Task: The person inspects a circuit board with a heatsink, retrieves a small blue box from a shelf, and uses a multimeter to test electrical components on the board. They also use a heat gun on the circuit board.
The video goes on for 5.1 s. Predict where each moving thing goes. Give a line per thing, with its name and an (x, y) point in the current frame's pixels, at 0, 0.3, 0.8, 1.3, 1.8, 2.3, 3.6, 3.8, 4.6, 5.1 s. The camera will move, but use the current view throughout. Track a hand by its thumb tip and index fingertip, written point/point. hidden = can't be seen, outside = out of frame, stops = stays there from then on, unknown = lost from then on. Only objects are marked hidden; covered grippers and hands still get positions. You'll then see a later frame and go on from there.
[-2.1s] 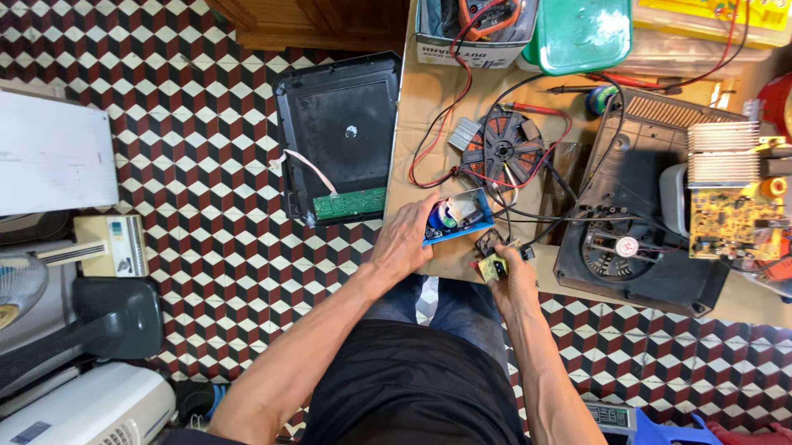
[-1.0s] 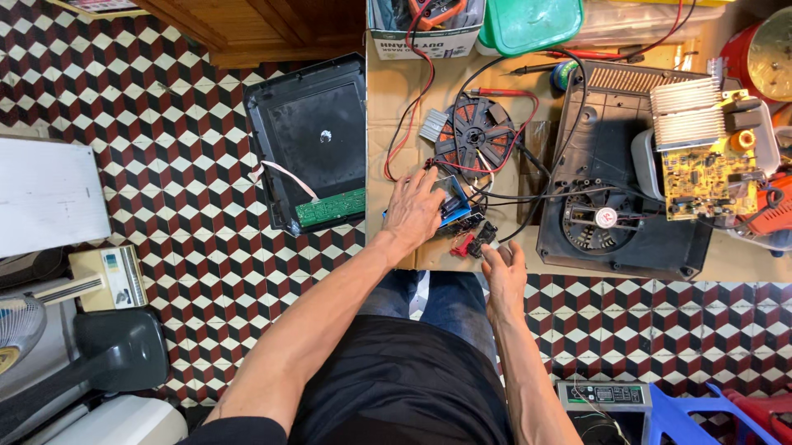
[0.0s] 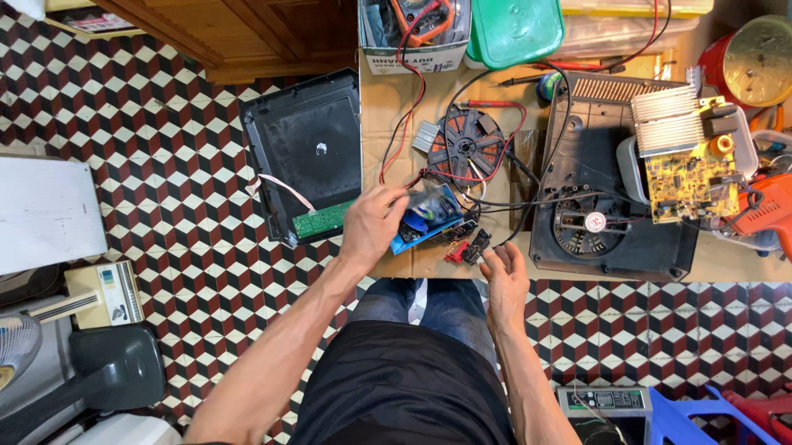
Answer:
small blue cardboard box: (428, 220) (428, 220) (428, 220) (428, 220) (428, 220) (428, 220) (428, 220) (428, 220) (428, 220) (441, 186)
light blue banknote: (427, 201) (437, 183) (470, 199) (459, 182) (507, 137) (543, 83) outside outside hidden hidden
left hand: (406, 203)/(406, 197) (409, 198)/(419, 200) (435, 219)/(443, 212) (450, 177)/(451, 178) (506, 118)/(511, 118) (551, 53)/(539, 34) (525, 143)/(516, 130) (543, 143)/(530, 137) (491, 136)/(488, 126) (413, 222)/(407, 198)
right hand: (491, 251)/(506, 241) (488, 230)/(484, 218) (477, 195)/(470, 191) (489, 174)/(527, 135) (518, 135)/(510, 120) (589, 75)/(561, 67) outside outside outside (481, 208)/(481, 200)

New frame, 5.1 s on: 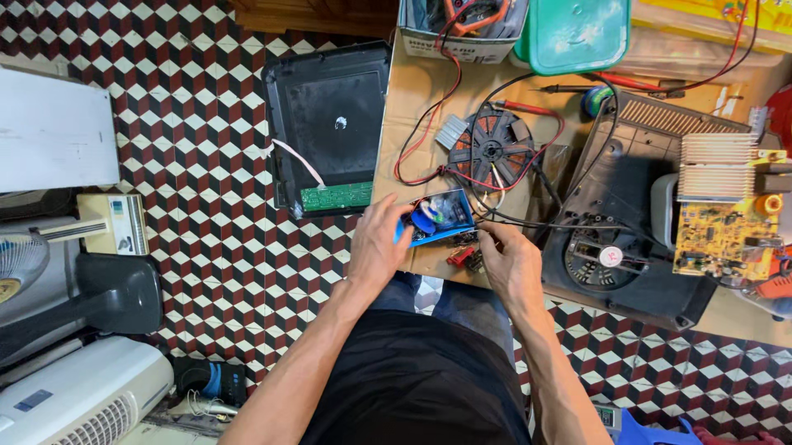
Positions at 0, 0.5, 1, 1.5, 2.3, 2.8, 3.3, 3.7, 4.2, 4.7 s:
blue solder spool: (429, 216) (434, 220) (406, 235) (457, 280) (454, 294) (444, 297) (461, 308) (466, 314) (457, 300) (468, 307)
small dark electronic module: hidden hidden (414, 219) (414, 219) (416, 222) (400, 238) (451, 283) (460, 288) (452, 277) (465, 284)
left hand: (411, 232)/(408, 207) (421, 232)/(430, 209) (405, 247)/(395, 223) (401, 254)/(395, 239) (410, 244)/(414, 227) (402, 252)/(396, 236) (436, 238)/(439, 224) (455, 223)/(456, 213) (444, 261)/(443, 247) (450, 230)/(450, 213)
right hand: (482, 232)/(483, 222) (480, 246)/(483, 237) (466, 251)/(457, 247) (463, 263)/(451, 261) (456, 268)/(446, 269) (441, 271)/(430, 261) (459, 273)/(446, 266) (468, 279)/(455, 270) (460, 263)/(449, 255) (473, 264)/(464, 265)

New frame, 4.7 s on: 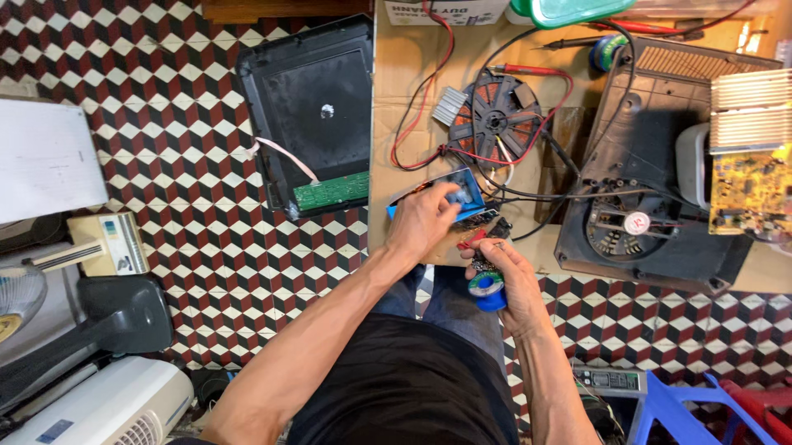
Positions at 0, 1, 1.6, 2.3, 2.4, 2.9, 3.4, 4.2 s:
small circuit board with red and black terminals: (489, 232) (489, 232) (489, 232) (489, 232) (489, 232) (482, 224) (477, 226) (454, 215)
blue solder spool: (488, 290) (493, 279) (479, 233) (464, 183) stops
small dark electronic module: (483, 266) (489, 254) (461, 232) (427, 204) (427, 204) (427, 204) (427, 204) hidden
tiny metal-capped fuse: hidden hidden hidden (406, 212) (408, 213) (417, 217) (413, 216) (381, 204)
left hand: (459, 209)/(456, 190) (440, 199)/(442, 203) (403, 200)/(412, 206) (401, 219)/(396, 213) (404, 222)/(399, 210) (414, 226)/(415, 212) (407, 224)/(412, 215) (378, 209)/(382, 205)
right hand: (489, 242)/(478, 245) (494, 230)/(482, 234) (440, 205)/(437, 196) (538, 199)/(531, 190) (524, 232)/(527, 226) (468, 220)/(503, 205) (467, 221)/(487, 218) (458, 237)/(466, 202)

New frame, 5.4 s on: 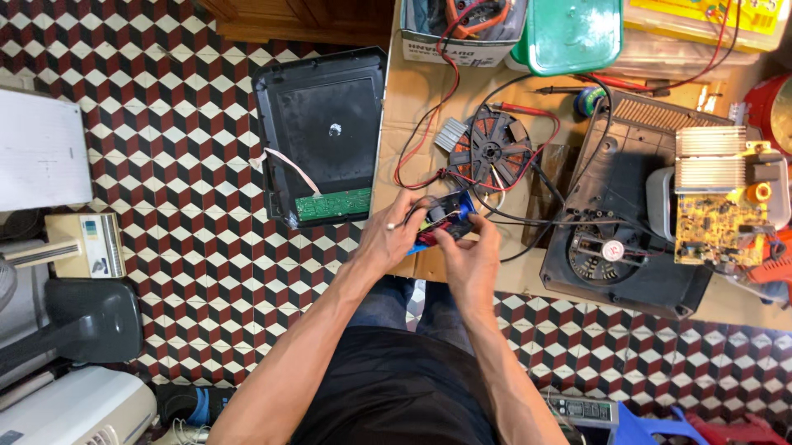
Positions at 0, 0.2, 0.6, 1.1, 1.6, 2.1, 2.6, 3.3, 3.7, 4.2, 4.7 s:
small blue cardboard box: (439, 222) (439, 221) (435, 224) (438, 227) (490, 307) outside outside outside outside outside outside
tiny metal-capped fuse: (391, 226) (387, 271) (380, 207) (407, 201) hidden hidden hidden hidden outside outside outside
left hand: (422, 213)/(418, 201) (412, 226)/(407, 216) (380, 213)/(378, 207) (413, 205)/(410, 201) (435, 243)/(432, 239) (682, 355)/(663, 340) outside outside outside outside outside
right hand: (437, 233)/(470, 217) (424, 238)/(462, 217) (473, 249)/(486, 231) (426, 236)/(421, 233) (491, 324)/(488, 316) outside outside outside outside outside outside

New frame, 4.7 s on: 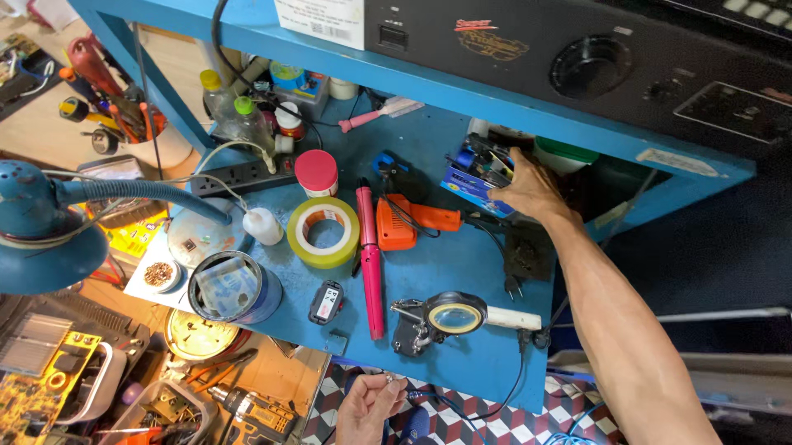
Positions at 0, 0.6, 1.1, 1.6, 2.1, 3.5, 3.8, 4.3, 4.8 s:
small blue cardboard box: (483, 177) (486, 184) (485, 217) hidden hidden hidden hidden hidden hidden
tiny metal-capped fuse: (390, 379) (395, 378) (328, 437) outside outside hidden hidden hidden hidden
orange digital multimeter: outside outside outside outside outside outside outside outside (10, 389)
left hand: (392, 385)/(392, 383) (395, 387)/(395, 386) (347, 413)/(355, 398) outside outside outside outside outside outside
right hand: (493, 198)/(511, 160) (500, 203)/(516, 168) (558, 281)/(561, 263) outside outside outside outside outside outside/(34, 385)

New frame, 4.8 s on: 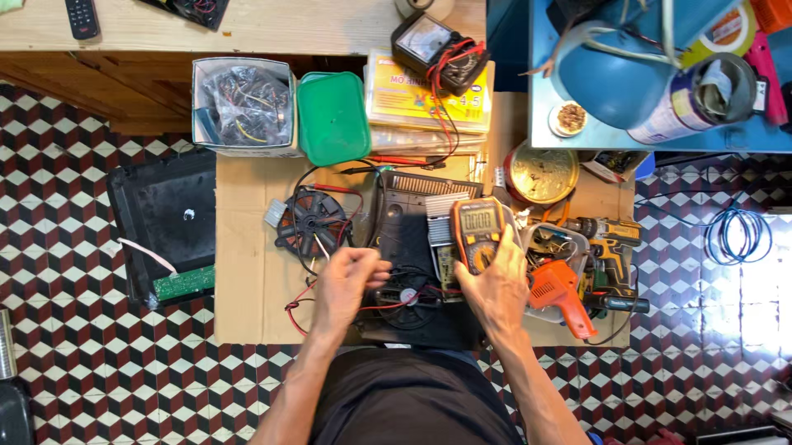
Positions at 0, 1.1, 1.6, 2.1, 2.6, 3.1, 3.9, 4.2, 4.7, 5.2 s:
tiny metal-capped fuse: hidden (490, 268) (483, 267) (478, 274) (477, 273) (473, 274) (267, 286) (241, 347) (274, 301) hidden
red and black test leads: (297, 309) (297, 309) (297, 309) (297, 309) (297, 309) (297, 309) (297, 309) (281, 316) (248, 316) (331, 303)
left hand: (369, 252)/(373, 253) (465, 257)/(471, 252) (472, 262)/(476, 259) (469, 271)/(473, 267) (468, 270)/(471, 266) (463, 268)/(465, 267) (265, 297)/(271, 288) (239, 355)/(245, 345) (263, 317)/(280, 300) (343, 398)/(357, 391)
right hand: (459, 265)/(515, 225) (506, 271)/(497, 264) (498, 273)/(488, 268) (486, 286)/(481, 279) (488, 287)/(480, 281) (492, 282)/(477, 275) (382, 333)/(381, 323) (324, 323)/(319, 311) (300, 320)/(302, 315) (351, 160)/(329, 165)

